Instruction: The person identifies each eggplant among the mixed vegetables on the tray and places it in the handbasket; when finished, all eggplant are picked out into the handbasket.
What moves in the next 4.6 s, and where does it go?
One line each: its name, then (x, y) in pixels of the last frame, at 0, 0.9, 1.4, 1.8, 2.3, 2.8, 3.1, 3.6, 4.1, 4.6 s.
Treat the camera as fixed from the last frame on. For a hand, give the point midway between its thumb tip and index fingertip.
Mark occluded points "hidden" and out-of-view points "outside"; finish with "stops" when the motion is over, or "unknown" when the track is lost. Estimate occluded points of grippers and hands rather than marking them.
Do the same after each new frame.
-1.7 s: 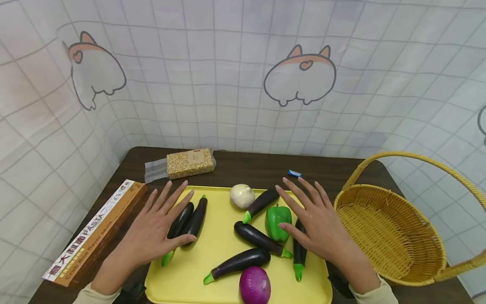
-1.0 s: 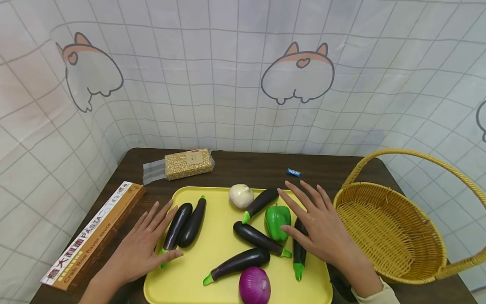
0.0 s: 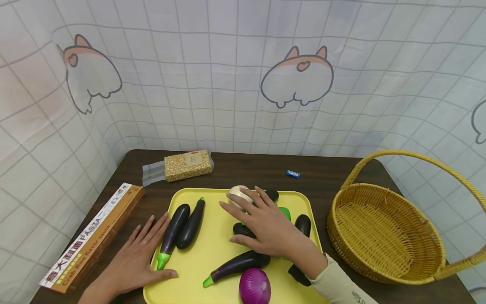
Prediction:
dark purple eggplant: (193, 224) (193, 224) (193, 229) (197, 231) (209, 234) (210, 229) (213, 228) (229, 222) (258, 210) (299, 197)
right hand: (227, 218) (193, 233) (191, 238) (191, 241) (192, 245) (189, 239) (191, 238) (207, 230) (233, 215) (269, 197)

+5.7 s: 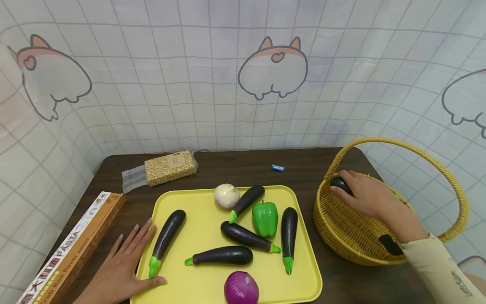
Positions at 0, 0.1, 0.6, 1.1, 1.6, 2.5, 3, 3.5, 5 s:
dark purple eggplant: (363, 191) (365, 191) (366, 193) (367, 198) (364, 200) (362, 203) stops
right hand: (330, 184) (332, 184) (336, 180) (337, 191) (338, 192) (334, 185) (296, 184) (253, 193) (167, 239)

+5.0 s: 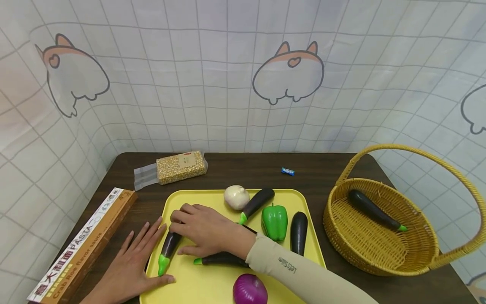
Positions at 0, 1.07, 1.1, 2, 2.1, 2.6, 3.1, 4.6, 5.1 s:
dark purple eggplant: (174, 238) (175, 242) (176, 242) (192, 227) (197, 225) (221, 215) (253, 206) (356, 189) (370, 195)
right hand: (177, 238) (174, 241) (175, 242) (190, 228) (194, 226) (218, 216) (248, 208) (339, 189) (352, 192)

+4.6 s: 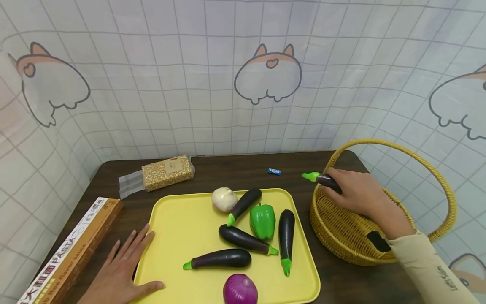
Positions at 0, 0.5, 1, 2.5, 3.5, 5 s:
dark purple eggplant: (339, 184) (352, 189) (355, 196) (349, 214) hidden (348, 214)
right hand: (322, 185) (336, 187) (339, 195) (328, 199) (283, 196) (234, 212)

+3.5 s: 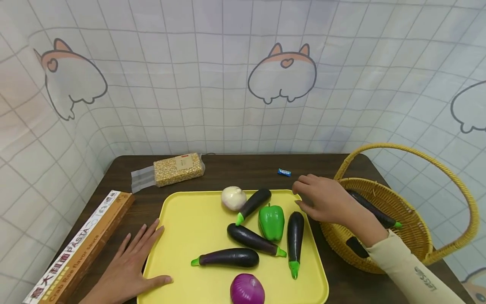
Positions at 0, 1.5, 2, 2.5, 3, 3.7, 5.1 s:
dark purple eggplant: (254, 204) (251, 207) (252, 210) (249, 210) (246, 212) (281, 202) (360, 212)
right hand: (293, 198) (243, 212) (242, 214) (235, 213) (235, 210) (267, 201) (340, 207)

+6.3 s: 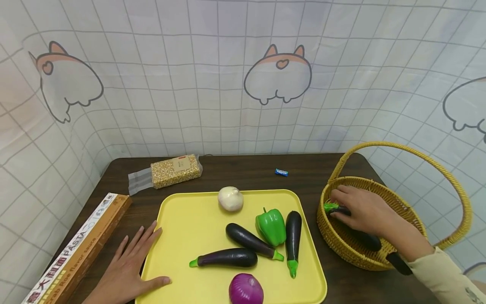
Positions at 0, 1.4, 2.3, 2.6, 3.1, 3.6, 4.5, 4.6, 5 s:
dark purple eggplant: (293, 241) (293, 241) (293, 247) (293, 251) (292, 253) (296, 243) (338, 214) (340, 212) (349, 208)
right hand: (327, 209) (291, 231) (288, 241) (288, 245) (285, 250) (289, 242) (330, 213) (332, 212) (339, 206)

